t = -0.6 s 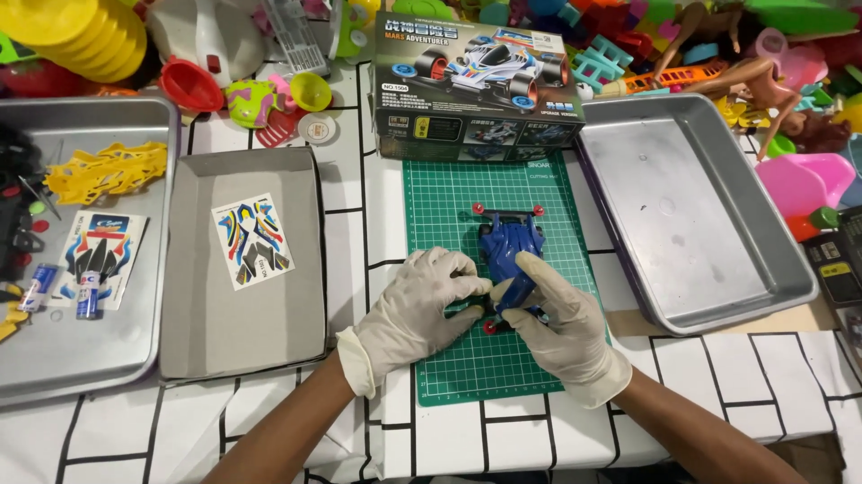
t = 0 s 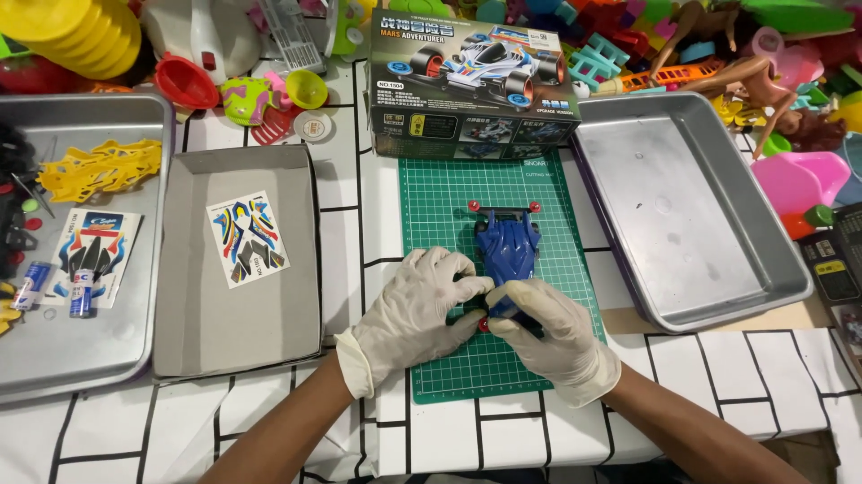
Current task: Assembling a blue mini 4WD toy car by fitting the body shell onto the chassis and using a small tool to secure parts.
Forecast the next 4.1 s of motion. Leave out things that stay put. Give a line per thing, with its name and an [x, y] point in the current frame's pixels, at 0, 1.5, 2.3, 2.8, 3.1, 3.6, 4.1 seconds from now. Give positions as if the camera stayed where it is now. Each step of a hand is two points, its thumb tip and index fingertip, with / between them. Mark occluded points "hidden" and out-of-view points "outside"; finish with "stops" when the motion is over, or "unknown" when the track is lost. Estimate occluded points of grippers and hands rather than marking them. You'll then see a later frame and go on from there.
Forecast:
small blue screwdriver: [502, 308] [499, 167] [504, 162] [493, 263] [489, 294] [73, 265] [67, 288]
left hand: [481, 316]/[485, 292] [480, 320]/[489, 295] [483, 318]/[494, 293] [493, 274]/[473, 221] [458, 296]/[437, 284] [82, 287]/[66, 318] [242, 389]/[231, 368]
right hand: [483, 312]/[508, 277] [495, 177]/[509, 123] [488, 174]/[512, 140] [506, 270]/[514, 263] [505, 286]/[504, 273] [487, 296]/[557, 221] [497, 291]/[539, 223]

